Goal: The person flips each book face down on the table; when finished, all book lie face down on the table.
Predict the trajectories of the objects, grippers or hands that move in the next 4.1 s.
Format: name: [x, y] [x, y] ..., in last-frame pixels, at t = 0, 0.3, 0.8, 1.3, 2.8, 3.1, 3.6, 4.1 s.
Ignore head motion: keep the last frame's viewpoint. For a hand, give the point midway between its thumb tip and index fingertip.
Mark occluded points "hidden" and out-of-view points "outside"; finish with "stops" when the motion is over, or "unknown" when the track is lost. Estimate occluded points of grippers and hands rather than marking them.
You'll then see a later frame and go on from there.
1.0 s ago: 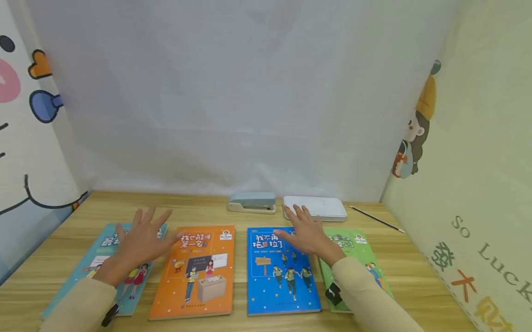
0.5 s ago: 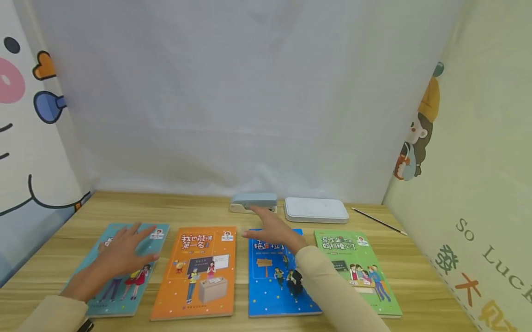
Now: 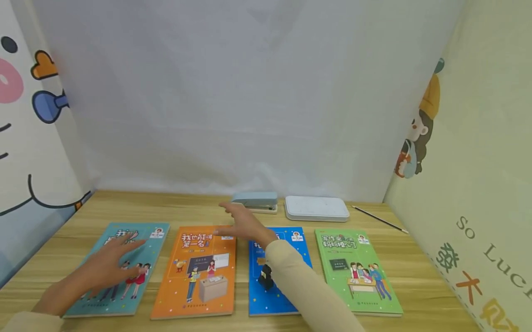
left hand: [150, 250] [144, 258] [141, 268] [138, 274] stops
right hand: [217, 215] [202, 214] [180, 216] [170, 221] [150, 228] [153, 226] [156, 217] [157, 218]

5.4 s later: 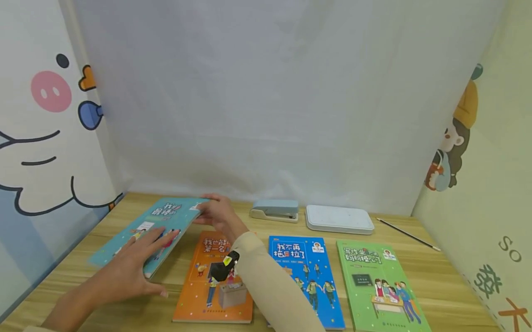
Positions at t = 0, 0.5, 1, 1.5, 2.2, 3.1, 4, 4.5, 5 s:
teal book: [149, 231] [148, 230] [151, 230] [152, 232] [154, 226] [153, 218] stops
left hand: [178, 254] [175, 241] [167, 238] [161, 232] [149, 221] [135, 208] [130, 202] stops
right hand: [198, 199] [199, 198] [198, 201] [197, 198] [202, 187] [202, 188] [196, 198] [199, 198] [201, 199]

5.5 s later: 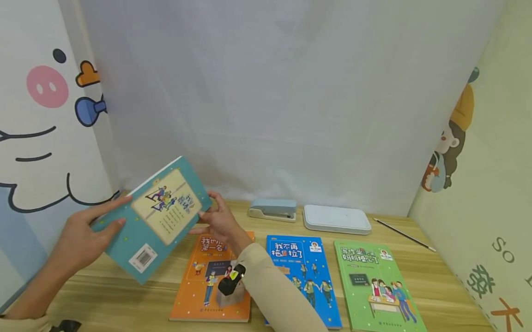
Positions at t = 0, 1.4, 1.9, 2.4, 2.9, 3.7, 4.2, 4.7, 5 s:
teal book: [155, 219] [156, 223] [153, 233] [142, 248] [140, 260] stops
left hand: [132, 204] [130, 217] [128, 227] [121, 244] [123, 258] [121, 265] [134, 256] [191, 267] [205, 282]
right hand: [200, 200] [199, 200] [194, 208] [185, 218] [182, 229] [184, 229] [203, 215] [233, 213] [241, 215]

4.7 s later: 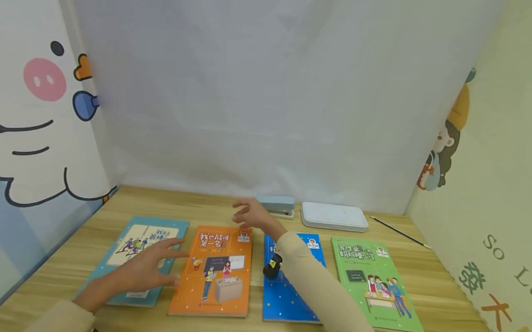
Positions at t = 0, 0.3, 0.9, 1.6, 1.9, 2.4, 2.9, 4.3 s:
left hand: [189, 263] [204, 278] [213, 287] stops
right hand: [231, 210] [239, 212] [239, 214] [238, 220] [235, 223] [233, 225] [238, 224] unknown

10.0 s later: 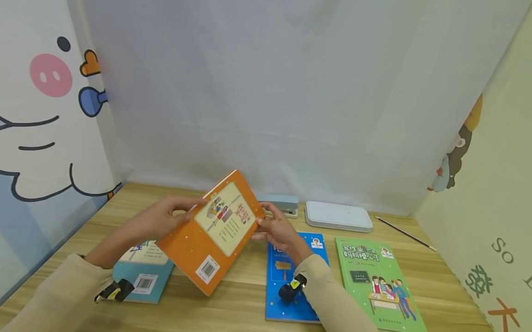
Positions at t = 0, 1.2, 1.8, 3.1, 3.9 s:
orange book: [216, 231] [221, 237] [219, 254] [218, 265] hidden
left hand: [202, 205] [199, 222] [200, 245] [201, 258] unknown
right hand: [253, 209] [253, 211] [250, 223] [248, 233] unknown

